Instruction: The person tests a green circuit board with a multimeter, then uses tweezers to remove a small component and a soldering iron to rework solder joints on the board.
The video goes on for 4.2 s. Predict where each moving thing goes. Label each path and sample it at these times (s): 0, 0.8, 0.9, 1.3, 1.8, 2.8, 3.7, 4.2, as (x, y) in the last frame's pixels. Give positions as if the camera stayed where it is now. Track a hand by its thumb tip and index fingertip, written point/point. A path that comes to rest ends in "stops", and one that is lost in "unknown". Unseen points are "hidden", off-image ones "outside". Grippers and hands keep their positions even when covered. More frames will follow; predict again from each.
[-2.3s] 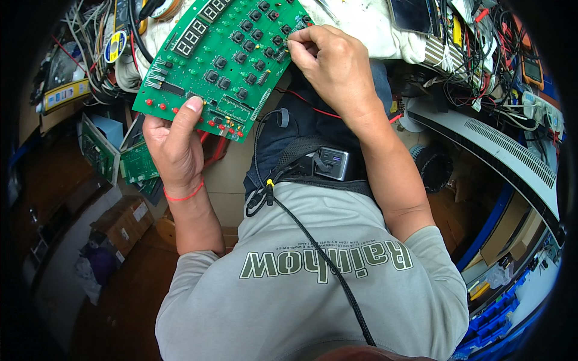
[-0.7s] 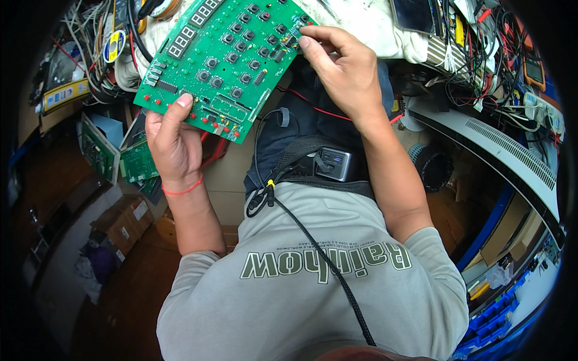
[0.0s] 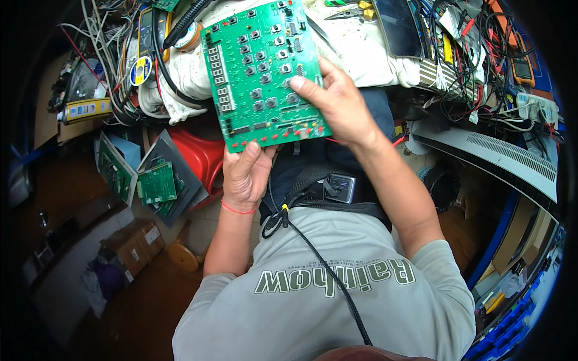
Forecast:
green circuit board with buttons and digit displays: (264, 74) (292, 104) (288, 101) (280, 100) (295, 104) stops
metal tweezers: (316, 28) (316, 28) (316, 28) (312, 22) (318, 36) (312, 86) (310, 88) (311, 92)
left hand: (250, 138)/(253, 108) (249, 79)/(242, 48) (244, 79)/(237, 49) (237, 85)/(223, 58) (255, 90)/(247, 69) (266, 91)/(255, 74) stops
right hand: (292, 81)/(286, 65) (302, 83)/(286, 72) (300, 82)/(286, 68) (328, 28)/(334, 19) (307, 47)/(307, 30) (287, 90)/(286, 76) (286, 93)/(285, 77) (286, 96)/(286, 80)

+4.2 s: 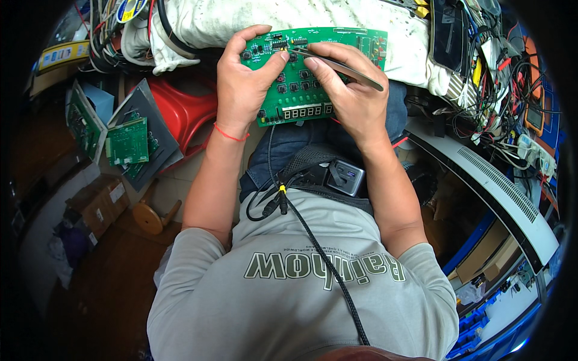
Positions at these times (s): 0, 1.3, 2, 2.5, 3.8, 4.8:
metal tweezers: (343, 69) (337, 75) (339, 69) (335, 67) (335, 70) (331, 83)
right hand: (311, 65)/(316, 48) (306, 60)/(310, 48) (309, 58)/(313, 47) (308, 63)/(308, 50) (310, 65)/(306, 53) (310, 69)/(303, 60)

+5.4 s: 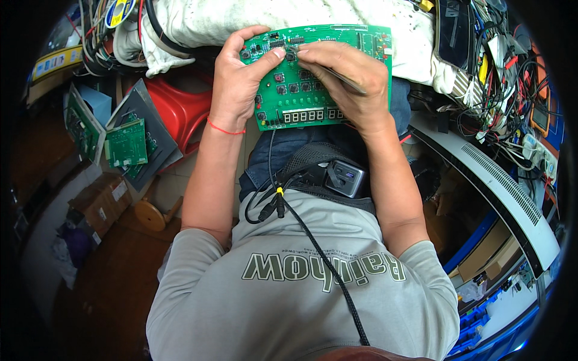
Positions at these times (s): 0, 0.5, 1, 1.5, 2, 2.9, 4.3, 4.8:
metal tweezers: (338, 77) (336, 75) (335, 78) (332, 80) (335, 71) (331, 67) (343, 63) (461, 70)
right hand: (308, 65)/(305, 53) (304, 62)/(304, 51) (308, 65)/(302, 56) (305, 64)/(301, 56) (306, 62)/(306, 52) (303, 61)/(303, 51) (312, 59)/(314, 43) (453, 55)/(428, 44)

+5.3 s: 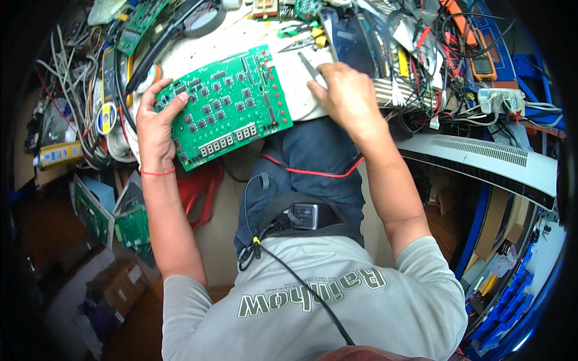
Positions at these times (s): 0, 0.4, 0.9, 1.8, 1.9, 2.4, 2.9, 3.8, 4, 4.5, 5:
soldering iron: hidden hidden outside outside outside (449, 1) (471, 83) (290, 87) (293, 87) (310, 84) (321, 85)
left hand: (185, 98)/(171, 83) (191, 90)/(180, 77) (189, 94)/(179, 81) (191, 95)/(180, 83) (192, 96)/(180, 83) (191, 89)/(181, 77) (192, 85)/(182, 71) (200, 95)/(187, 78) (198, 96)/(182, 77) (130, 141)/(126, 130) (138, 157)/(139, 151)
right hand: (311, 85)/(323, 74) (363, 10)/(360, 4) outside outside outside outside (518, 135)/(497, 105) (345, 86)/(313, 84) (349, 87)/(317, 84) (360, 88)/(332, 83) (368, 91)/(340, 85)

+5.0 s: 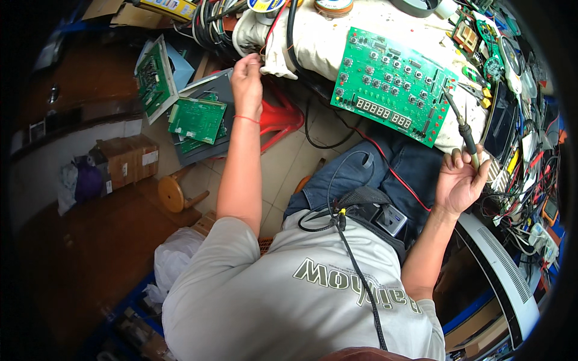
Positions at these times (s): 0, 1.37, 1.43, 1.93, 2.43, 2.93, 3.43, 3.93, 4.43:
soldering iron: (465, 132) (467, 141) (466, 141) (463, 138) (412, 97) (486, 109) (469, 111) (418, 107) (469, 99)
strand of solder wire: (261, 56) (265, 48) (266, 47) (278, 99) (331, 99) (332, 91) (336, 125) (389, 139) (355, 62)
left hand: (254, 57)/(256, 54) (263, 49)/(274, 48) (263, 47)/(271, 46) (290, 127)/(294, 128) (348, 117)/(370, 118) (238, 81)/(251, 76) (247, 94)/(246, 94) (382, 140)/(382, 137) (348, 65)/(346, 62)
right hand: (490, 165)/(479, 145) (489, 175)/(479, 154) (489, 175)/(479, 155) (489, 179)/(480, 156) (385, 154)/(395, 139) (455, 144)/(462, 141) (434, 147)/(444, 149) (399, 148)/(405, 147) (516, 159)/(485, 99)

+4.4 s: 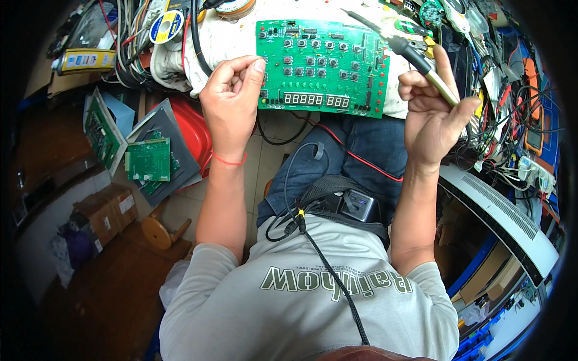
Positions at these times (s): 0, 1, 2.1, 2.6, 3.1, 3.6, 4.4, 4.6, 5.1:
soldering iron: (408, 54) (363, 47) (359, 47) stops
strand of solder wire: (269, 58) (290, 37) (290, 37) (290, 37) (291, 37) (291, 37) (292, 36) (292, 36) (285, 34)
left hand: (261, 64)/(260, 61) (281, 43)/(276, 40) (282, 42)/(278, 40) (282, 42)/(277, 40) (282, 42)/(278, 40) (283, 42)/(277, 39) (285, 42)/(279, 39) (285, 41)/(279, 39) (276, 38)/(269, 35)
right hand: (481, 105)/(428, 49) (358, 48)/(358, 36) (345, 51)/(352, 39) stops

